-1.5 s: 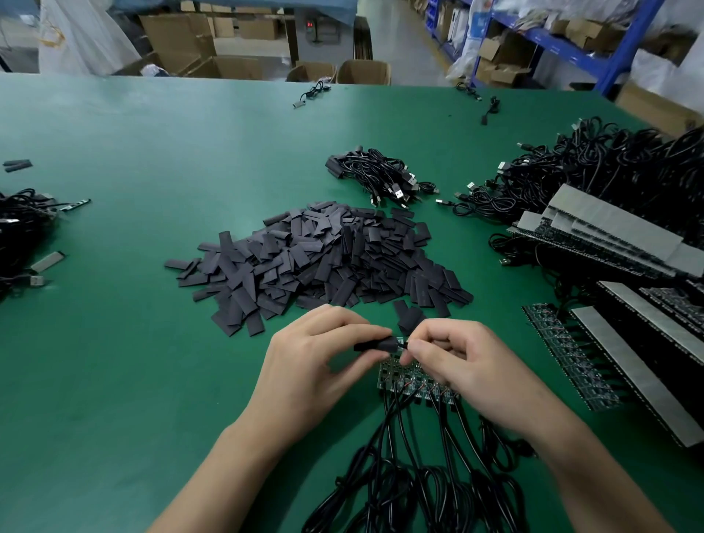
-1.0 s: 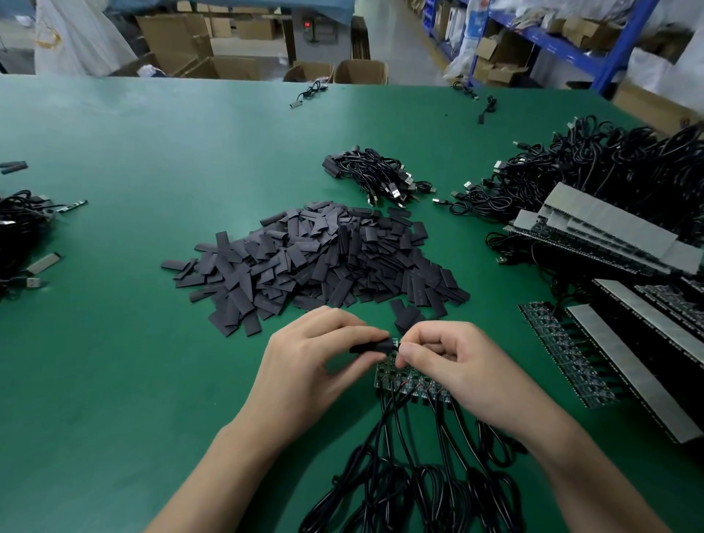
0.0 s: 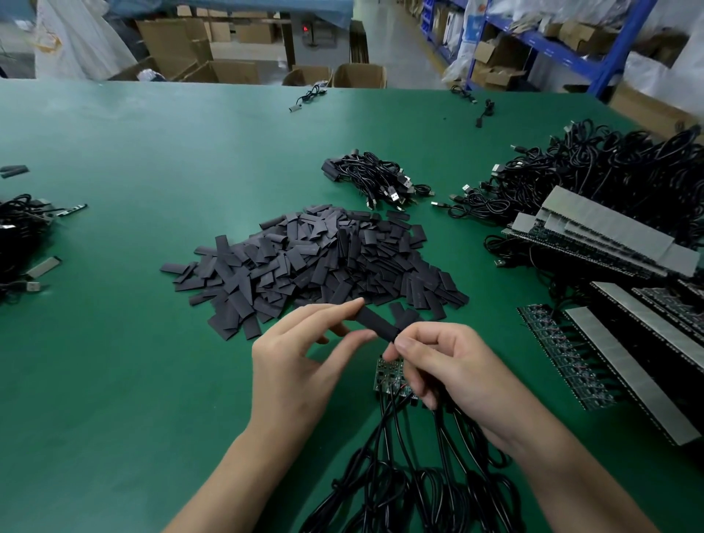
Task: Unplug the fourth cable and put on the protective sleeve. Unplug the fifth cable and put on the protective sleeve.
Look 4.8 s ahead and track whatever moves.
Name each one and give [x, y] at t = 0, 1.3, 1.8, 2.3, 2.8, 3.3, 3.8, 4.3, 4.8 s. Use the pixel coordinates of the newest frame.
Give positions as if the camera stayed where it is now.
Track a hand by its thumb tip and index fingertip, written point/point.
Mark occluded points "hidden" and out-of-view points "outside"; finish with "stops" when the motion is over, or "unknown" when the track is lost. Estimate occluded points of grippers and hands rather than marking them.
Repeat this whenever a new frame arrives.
green circuit board strip with cables: [396, 379] [396, 379] [396, 379] [401, 361] [396, 371] [404, 364] [407, 367] [413, 366] [407, 374]
black USB cable: [471, 432] [425, 349] [432, 193] [361, 165] [359, 171] hidden hidden hidden hidden
black protective sleeve: [377, 323] [351, 300] [375, 164] hidden hidden hidden hidden hidden hidden
black USB cable: hidden hidden hidden hidden hidden hidden [367, 435] [355, 456] [402, 424]
left hand: [369, 331]/[357, 305] [335, 304]/[339, 287] [398, 366]/[388, 346] [392, 360]/[384, 360] [383, 348]/[383, 352] [376, 355]/[380, 361] [376, 355]/[384, 357] [366, 344]/[369, 337] [362, 324]/[377, 332]
right hand: [396, 339]/[383, 363] [407, 356]/[406, 362] [433, 180]/[418, 203] [358, 132]/[368, 125] [383, 336]/[378, 334] [381, 360]/[379, 364] [379, 364]/[378, 368] [382, 352]/[378, 334] [425, 363]/[403, 373]

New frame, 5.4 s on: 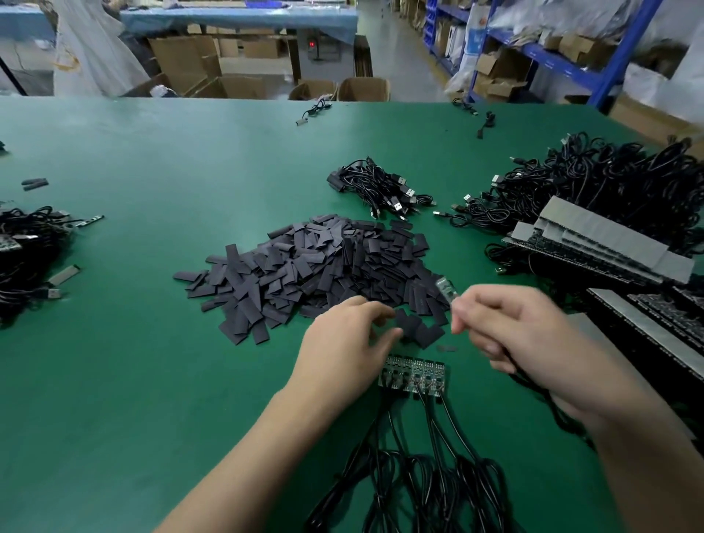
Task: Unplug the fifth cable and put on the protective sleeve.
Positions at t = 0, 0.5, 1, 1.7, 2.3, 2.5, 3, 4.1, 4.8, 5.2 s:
black USB cable: [553, 404] [520, 451] [495, 449] [495, 443] [499, 448] [500, 449] [504, 452] [505, 460] [502, 451] [499, 452]
black protective sleeve: hidden [405, 324] [393, 344] [376, 341] [374, 349] [375, 353] [373, 354] [379, 362] stops
left hand: [402, 324]/[397, 308] [416, 320]/[408, 308] [391, 352]/[392, 333] [378, 348]/[380, 332] [377, 351]/[379, 332] [378, 355]/[380, 337] [378, 358]/[380, 340] [384, 365]/[386, 345] stops
right hand: [452, 302]/[459, 339] [433, 316]/[433, 343] [407, 333]/[404, 355] [424, 317]/[409, 353] [406, 343]/[426, 373] [408, 344]/[427, 374] [404, 347]/[420, 379] [396, 358]/[406, 387] [399, 365]/[397, 378] [394, 366]/[397, 377]

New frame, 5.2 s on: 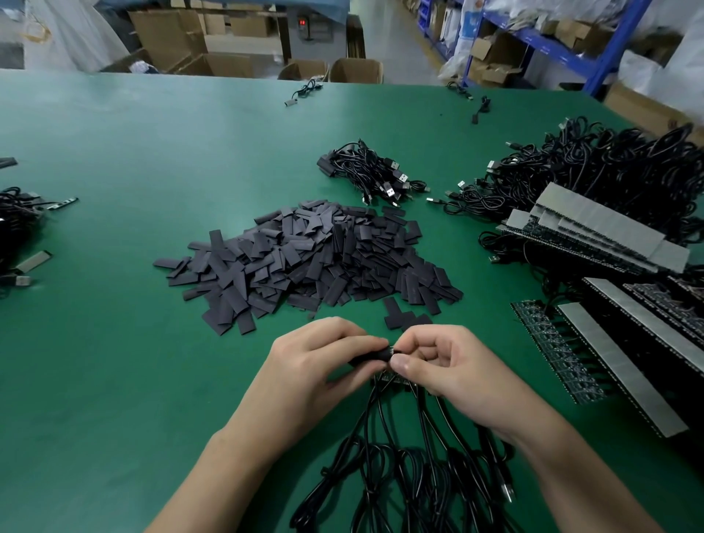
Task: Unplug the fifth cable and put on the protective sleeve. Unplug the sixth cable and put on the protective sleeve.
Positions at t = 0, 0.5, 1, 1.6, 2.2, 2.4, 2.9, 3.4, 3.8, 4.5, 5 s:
green circuit board strip with cables: [392, 379] [392, 379] [392, 379] [392, 379] [392, 379] [392, 379] [392, 379] [392, 379] [360, 346] [376, 351] [397, 358]
black USB cable: [493, 445] [482, 432] [462, 423] [459, 422] [456, 423] [441, 407] [403, 388] [439, 264] [404, 131] [355, 165] hidden
black protective sleeve: [373, 356] [376, 328] [376, 325] [378, 329] [378, 327] [369, 320] [331, 297] [403, 173] [363, 102] hidden hidden
left hand: [379, 359]/[378, 338] [361, 334]/[353, 309] [350, 324]/[356, 306] [354, 323]/[361, 311] [361, 324]/[364, 309] [351, 315]/[355, 304] [310, 298]/[315, 287] [391, 361]/[378, 338] [381, 352]/[379, 342] [371, 343]/[371, 340] [368, 345]/[372, 345]
right hand: [386, 358]/[389, 369] [397, 333]/[384, 354] [390, 336]/[378, 354] [386, 342]/[388, 359] [386, 341]/[393, 355] [389, 331]/[387, 341] [386, 365]/[386, 348] [437, 235]/[435, 245] [397, 122]/[403, 131] [382, 319]/[377, 321] [369, 355]/[373, 347]

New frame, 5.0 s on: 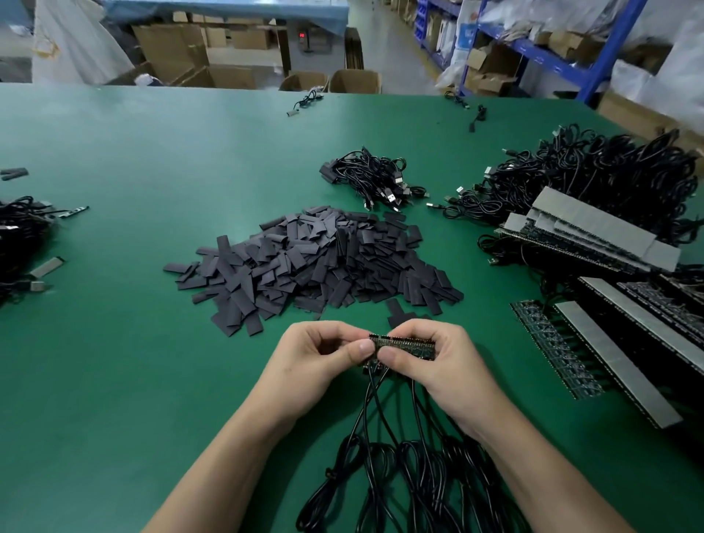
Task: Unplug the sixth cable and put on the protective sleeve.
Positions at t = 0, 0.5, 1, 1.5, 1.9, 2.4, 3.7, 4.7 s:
green circuit board strip with cables: [401, 352] [399, 349] [401, 346] [416, 362] [405, 353] stops
black USB cable: hidden hidden [382, 427] [388, 422] [539, 415] [482, 439] [466, 435] [469, 435]
black protective sleeve: hidden hidden hidden hidden hidden [337, 296] [364, 330] [365, 342]
left hand: [373, 342]/[376, 344] [369, 345]/[375, 346] [368, 340]/[375, 334] [372, 343]/[376, 330] [350, 318]/[349, 311] [352, 289]/[340, 281] [371, 337]/[367, 322] [374, 348]/[374, 335]
right hand: [374, 353]/[378, 346] [373, 352]/[377, 348] [372, 348]/[375, 340] [370, 357]/[367, 361] [469, 294]/[464, 326] [388, 328]/[394, 350] [399, 326]/[417, 351] [389, 341]/[408, 367]

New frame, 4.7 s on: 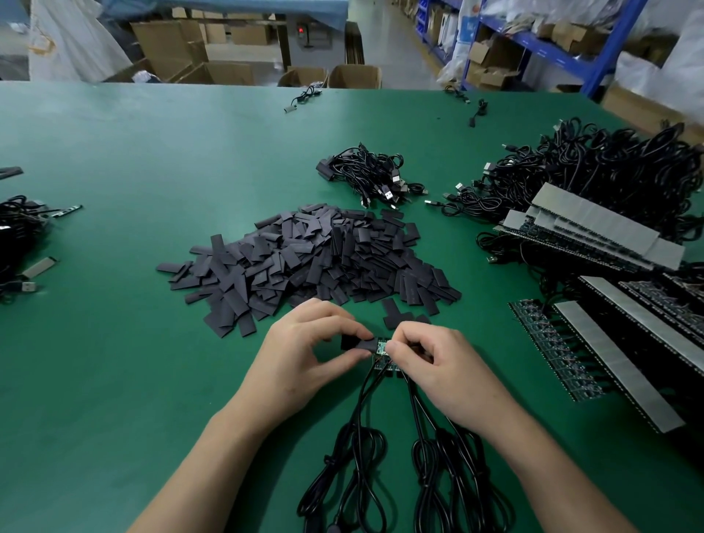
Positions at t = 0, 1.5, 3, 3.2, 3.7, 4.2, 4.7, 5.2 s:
black USB cable: [464, 440] [463, 434] [463, 431] [458, 426] [453, 422] [453, 424] [454, 420] [431, 390]
black protective sleeve: [359, 344] [364, 338] [368, 348] [369, 332] [375, 319] [373, 321] [374, 319] [354, 309]
left hand: [368, 350]/[368, 336] [374, 342]/[369, 326] [378, 344]/[374, 329] [376, 337]/[370, 304] [364, 325]/[358, 304] [364, 325]/[357, 312] [360, 318]/[363, 293] [340, 306]/[339, 296]
right hand: [384, 342]/[403, 369] [393, 335]/[383, 353] [388, 342]/[391, 368] [390, 332]/[385, 358] [385, 332]/[374, 358] [383, 333]/[372, 355] [386, 331]/[376, 356] [398, 343]/[396, 331]

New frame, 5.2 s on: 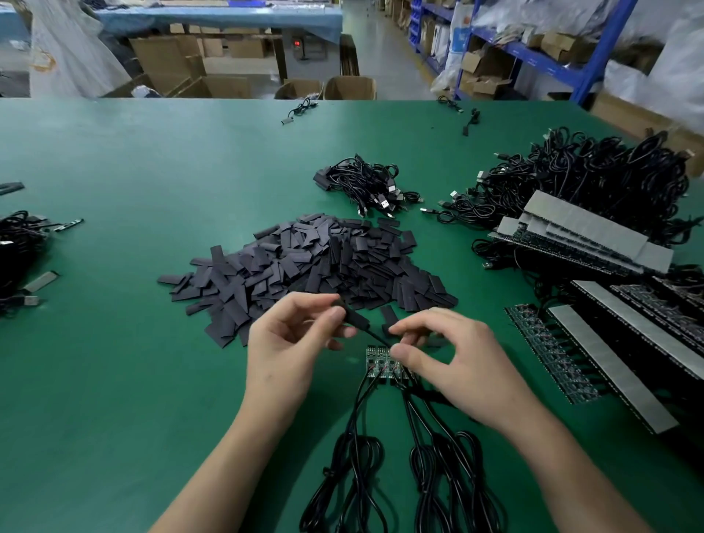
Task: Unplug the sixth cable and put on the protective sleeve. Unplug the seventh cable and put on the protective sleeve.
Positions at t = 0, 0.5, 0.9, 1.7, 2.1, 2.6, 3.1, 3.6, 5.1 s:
green circuit board strip with cables: [386, 364] [386, 364] [386, 364] [375, 347] [376, 330] [384, 339] [386, 342] [413, 331] [411, 360]
black USB cable: [429, 396] [382, 356] [421, 226] [357, 176] stops
black protective sleeve: [352, 316] [307, 290] [392, 190] hidden hidden hidden hidden hidden hidden
black USB cable: hidden hidden hidden [356, 451] [352, 449] [354, 453] [354, 454] [349, 433] [403, 449]
left hand: [339, 314]/[338, 305] [291, 294]/[290, 286] [383, 353]/[373, 332] [369, 348]/[364, 349] [357, 332]/[357, 328] [360, 334]/[366, 341] [362, 336]/[373, 339] [354, 334]/[364, 338] [338, 324]/[334, 317]
right hand: [396, 349]/[394, 338] [395, 366]/[401, 367] [421, 222]/[422, 233] [382, 174]/[373, 172] [370, 339]/[365, 336] [370, 344]/[366, 337] [373, 347]/[369, 345] [392, 327]/[398, 298] [394, 332]/[396, 349]

